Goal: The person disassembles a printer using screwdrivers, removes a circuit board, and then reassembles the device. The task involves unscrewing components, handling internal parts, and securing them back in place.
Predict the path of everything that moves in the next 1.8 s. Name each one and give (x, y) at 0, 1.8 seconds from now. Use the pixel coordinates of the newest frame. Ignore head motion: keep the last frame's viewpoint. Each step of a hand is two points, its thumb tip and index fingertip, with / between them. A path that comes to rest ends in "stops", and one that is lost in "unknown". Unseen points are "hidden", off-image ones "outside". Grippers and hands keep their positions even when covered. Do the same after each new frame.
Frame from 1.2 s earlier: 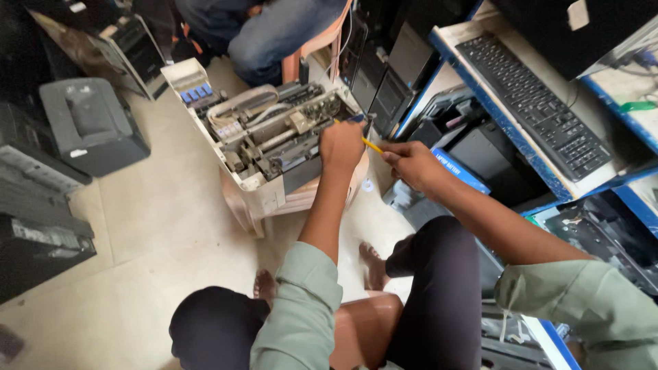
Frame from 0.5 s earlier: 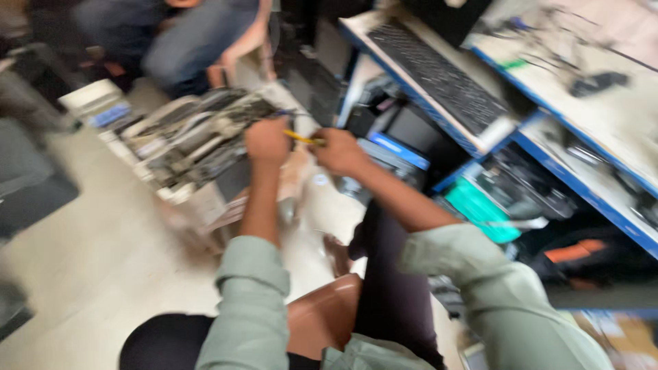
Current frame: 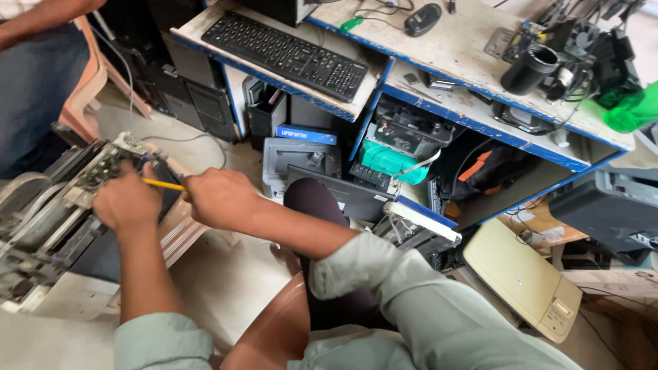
yellow screwdriver: (171, 186) (268, 255)
right hand: (197, 201)/(197, 193) (277, 292)/(272, 281)

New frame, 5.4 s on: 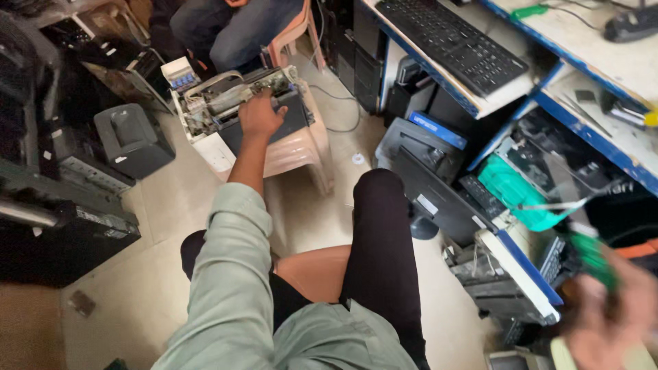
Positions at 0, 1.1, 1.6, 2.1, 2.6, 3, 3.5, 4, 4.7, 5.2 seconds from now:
left hand: (288, 112)/(270, 94) (276, 121)/(260, 114) (276, 122)/(257, 94) (274, 124)/(262, 112) (271, 123)/(262, 113) (272, 123)/(263, 111) (276, 122)/(267, 110) stops

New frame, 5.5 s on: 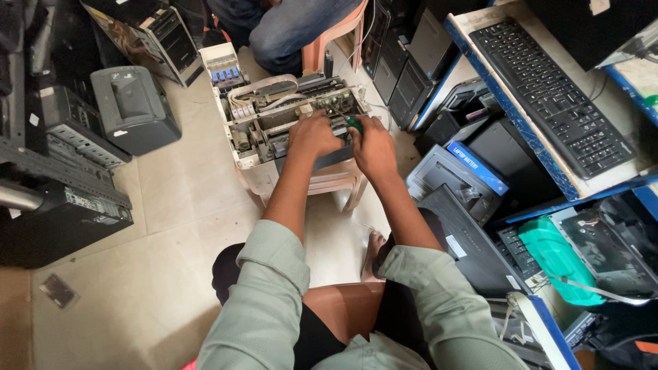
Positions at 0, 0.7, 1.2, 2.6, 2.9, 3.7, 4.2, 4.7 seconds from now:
green-handled screwdriver: (352, 122) (351, 123) (352, 123) (351, 120) (353, 118) (349, 109) (341, 109) (339, 115)
left hand: (338, 143)/(329, 129) (340, 144)/(328, 129) (338, 143)/(329, 129) (340, 138)/(331, 124) (340, 137)/(332, 122) (335, 135)/(326, 132) (326, 135)/(321, 133) (329, 140)/(325, 133)
right hand: (352, 128)/(357, 120) (350, 128)/(356, 120) (351, 128)/(357, 119) (352, 125)/(358, 115) (353, 121)/(362, 115) (348, 112)/(356, 110) (345, 121)/(343, 102) (344, 117)/(361, 116)

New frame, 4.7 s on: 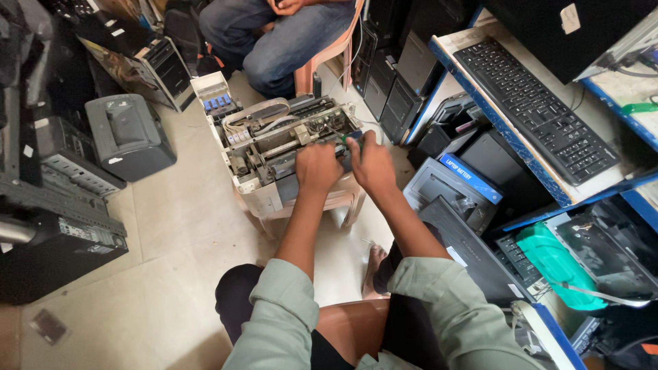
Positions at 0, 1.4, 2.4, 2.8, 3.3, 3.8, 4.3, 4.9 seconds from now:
left hand: (336, 162)/(331, 157) (337, 160)/(329, 136) (332, 162)/(324, 152) (333, 164)/(322, 154) (337, 156)/(310, 130) (332, 155)/(318, 137) (330, 155)/(320, 140) (322, 154)/(313, 141)
right hand: (349, 141)/(364, 139) (346, 152)/(355, 141) (341, 153)/(345, 143) (338, 155)/(347, 136) (341, 149)/(354, 144) (353, 155)/(353, 139) (346, 147)/(356, 132) (339, 137)/(349, 128)

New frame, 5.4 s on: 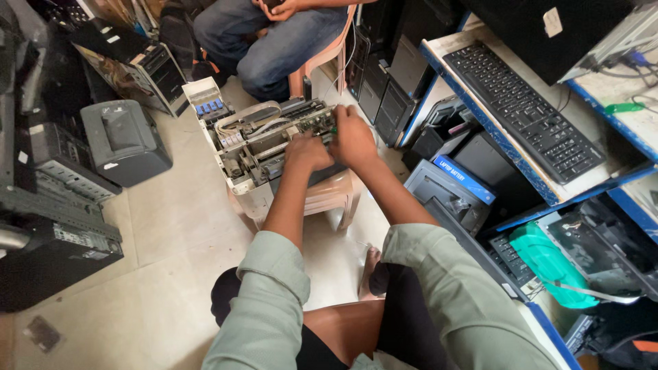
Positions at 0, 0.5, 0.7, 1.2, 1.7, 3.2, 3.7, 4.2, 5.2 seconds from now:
green-handled screwdriver: (334, 129) (337, 125) hidden hidden hidden (379, 124) (381, 106) (368, 110) (359, 117)
left hand: (330, 157)/(318, 145) (324, 155)/(318, 145) (326, 158)/(318, 149) (324, 156)/(319, 147) (333, 162)/(328, 150) (349, 143)/(343, 126) (354, 126)/(353, 110) (347, 129)/(341, 108) (337, 139)/(320, 100)
right hand: (335, 135)/(339, 125) (335, 136)/(340, 126) (336, 135)/(333, 127) (331, 140)/(341, 136) (348, 140)/(352, 138) (377, 139)/(383, 131) (379, 118)/(385, 109) (368, 120)/(377, 111) (358, 120)/(365, 116)

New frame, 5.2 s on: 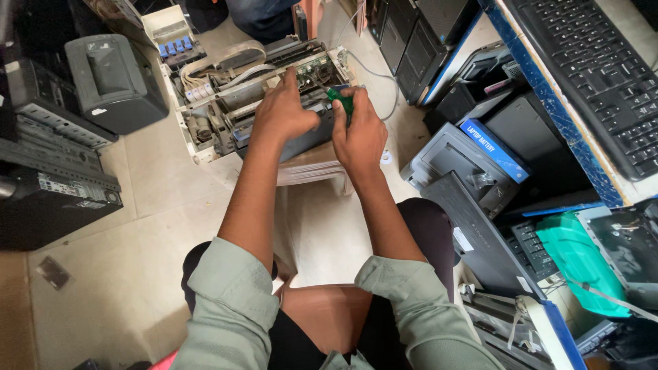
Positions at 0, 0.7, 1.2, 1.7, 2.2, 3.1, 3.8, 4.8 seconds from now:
green-handled screwdriver: (337, 97) (339, 91) (336, 92) (332, 96) (331, 95) (336, 95) (339, 90) (324, 90)
left hand: (312, 122)/(287, 65) (314, 120)/(289, 63) (311, 118)/(289, 71) (309, 115)/(294, 80) (310, 117)/(288, 78) (312, 118)/(292, 75) (312, 118)/(293, 73) (307, 115)/(307, 93)
right hand: (337, 101)/(346, 94) (339, 96)/(347, 89) (337, 96)/(349, 90) (336, 105)/(340, 95) (335, 102)/(342, 95) (338, 101)/(345, 94) (337, 94)/(361, 98) (327, 113)/(325, 103)

